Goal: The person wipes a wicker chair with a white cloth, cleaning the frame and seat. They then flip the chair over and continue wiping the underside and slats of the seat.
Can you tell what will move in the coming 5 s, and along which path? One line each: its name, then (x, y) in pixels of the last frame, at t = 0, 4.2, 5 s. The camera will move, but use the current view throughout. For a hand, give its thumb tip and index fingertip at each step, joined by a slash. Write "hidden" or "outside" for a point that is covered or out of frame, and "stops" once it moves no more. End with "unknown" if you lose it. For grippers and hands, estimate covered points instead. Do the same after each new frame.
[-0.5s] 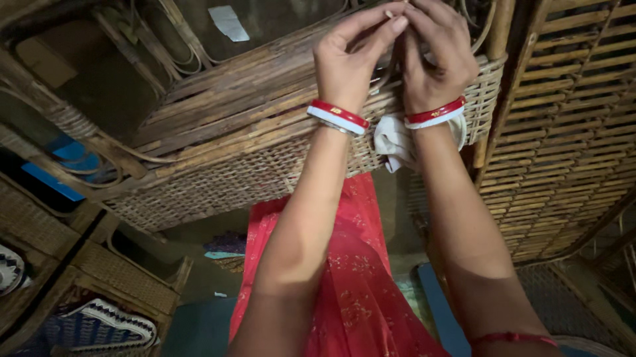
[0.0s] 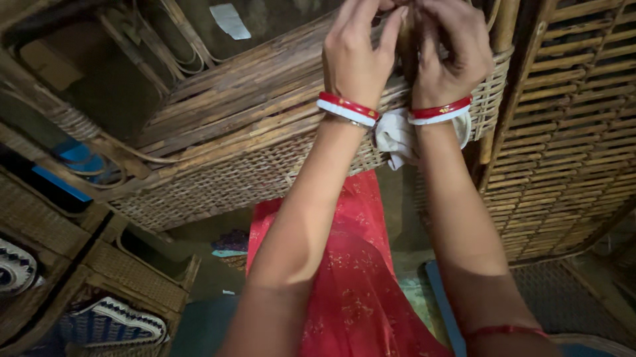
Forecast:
left hand: (398, 9)/outside outside outside
right hand: (427, 14)/(431, 0) outside (421, 2)/(418, 2)

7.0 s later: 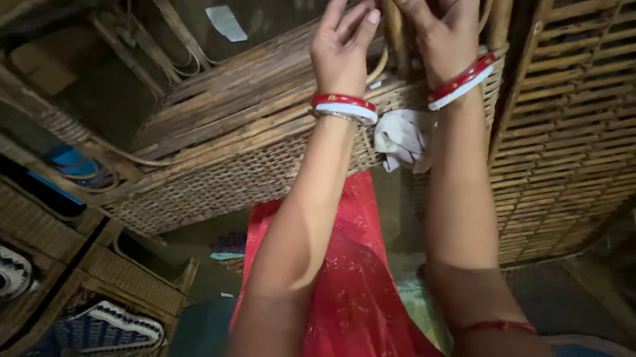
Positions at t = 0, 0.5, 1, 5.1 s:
white cloth: (403, 139) (403, 139) (403, 139) (548, 73)
left hand: (374, 14)/outside outside (344, 27)/(339, 8) (365, 94)/(339, 60)
right hand: outside outside (483, 16)/(468, 5) outside

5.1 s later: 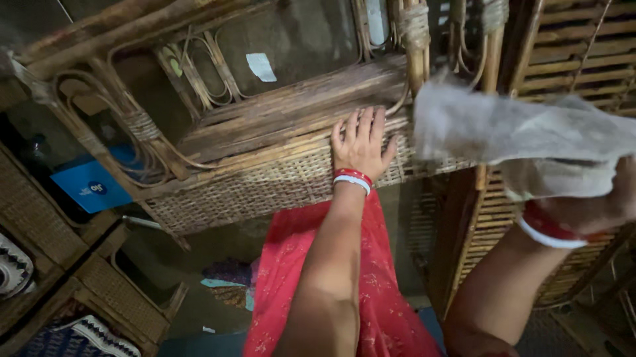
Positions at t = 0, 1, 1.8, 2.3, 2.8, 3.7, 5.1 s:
wicker chair frame with slatted seat: (283, 107) (283, 107) (283, 107) (283, 107) (283, 107) (337, 102) (325, 179)
white cloth: (537, 139) (341, 134) (419, 113) (321, 117) (441, 96) (479, 110) hidden
left hand: (396, 136)/(380, 107) (308, 155)/(287, 122) (310, 153)/(291, 122) (309, 153)/(280, 121) (308, 151)/(280, 119) (306, 150)/(279, 117) (316, 145)/(290, 116)
right hand: (619, 125)/outside (335, 158)/(345, 119) (395, 110)/(443, 90) (305, 132)/(312, 104) (408, 103)/(447, 76) (518, 92)/(530, 84) unknown

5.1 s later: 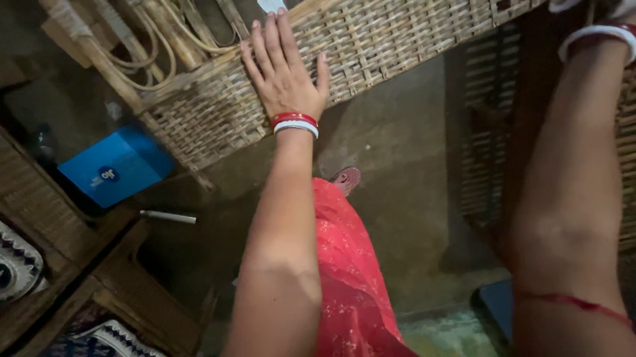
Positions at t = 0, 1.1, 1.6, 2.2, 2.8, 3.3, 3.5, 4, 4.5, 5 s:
wicker chair frame with slatted seat: (318, 40) (232, 89) (213, 101) (217, 119) (189, 150) (194, 263) (276, 228) outside outside outside
white cloth: hidden hidden (325, 69) (344, 67) (334, 151) (352, 209) (359, 228) (359, 305) (375, 325) (307, 297)
left hand: (322, 53)/(277, 11) (311, 55)/(270, 30) (259, 105)/(219, 67) (274, 153)/(228, 103) (286, 209)/(261, 180) (289, 311)/(281, 281) (231, 326)/(177, 327) (303, 336)/(300, 322) (329, 342)/(347, 331) (271, 285)/(274, 276)

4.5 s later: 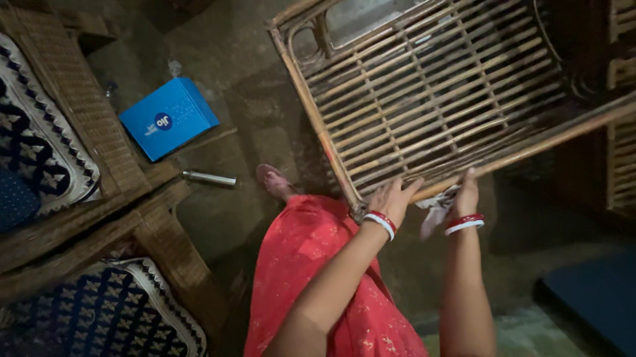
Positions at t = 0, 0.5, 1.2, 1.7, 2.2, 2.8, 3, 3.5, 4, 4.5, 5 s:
wicker chair frame with slatted seat: (442, 84) (427, 85) outside stops
white cloth: (437, 206) (366, 191) (374, 114) (402, 70) (438, 25) outside (477, 6) (470, 2) (453, 16) (345, 54) (313, 54)
left hand: (400, 195)/(420, 177) (338, 162)/(339, 157) (374, 131)/(362, 109) (404, 100)/(394, 90) outside outside (471, 3)/outside (456, 8)/outside (425, 20)/outside (336, 67)/(333, 36) (277, 43)/(277, 32)
right hand: (472, 171)/(459, 169) (391, 163)/(381, 168) (382, 122)/(379, 89) (414, 90)/(422, 31) (466, 42)/(455, 29) outside outside outside (450, 29)/outside (340, 71)/(346, 19) (316, 47)/(326, 23)

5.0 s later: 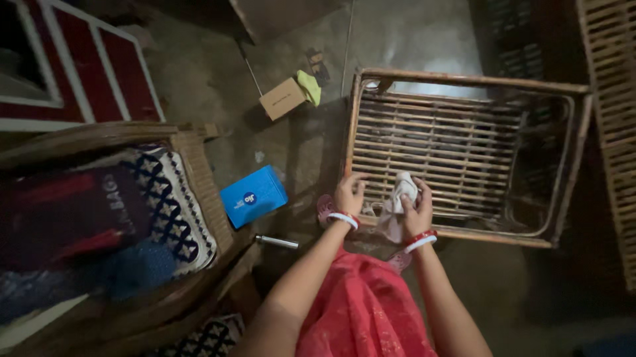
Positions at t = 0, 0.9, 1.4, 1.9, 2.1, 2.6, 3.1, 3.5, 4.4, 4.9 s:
white cloth: (399, 201) (400, 116) (362, 95) (363, 115) (354, 127) (367, 137) (350, 182) (367, 183) (389, 214) (534, 238)
left hand: (362, 183)/(364, 175) (360, 188)/(338, 157) (363, 190)/(338, 159) (357, 181)/(333, 149) (352, 176)/(334, 146) (341, 181)/(334, 164) (343, 182)/(337, 169) (338, 196)/(333, 184) (357, 223)/(357, 203) (417, 260)/(416, 221)
right hand: (402, 197)/(413, 179) (381, 118)/(369, 110) (367, 106)/(360, 87) (371, 127)/(365, 108) (356, 130)/(354, 112) (364, 143)/(364, 125) (356, 188)/(350, 173) (372, 192)/(362, 179) (376, 221)/(365, 211) (482, 240)/(479, 232)

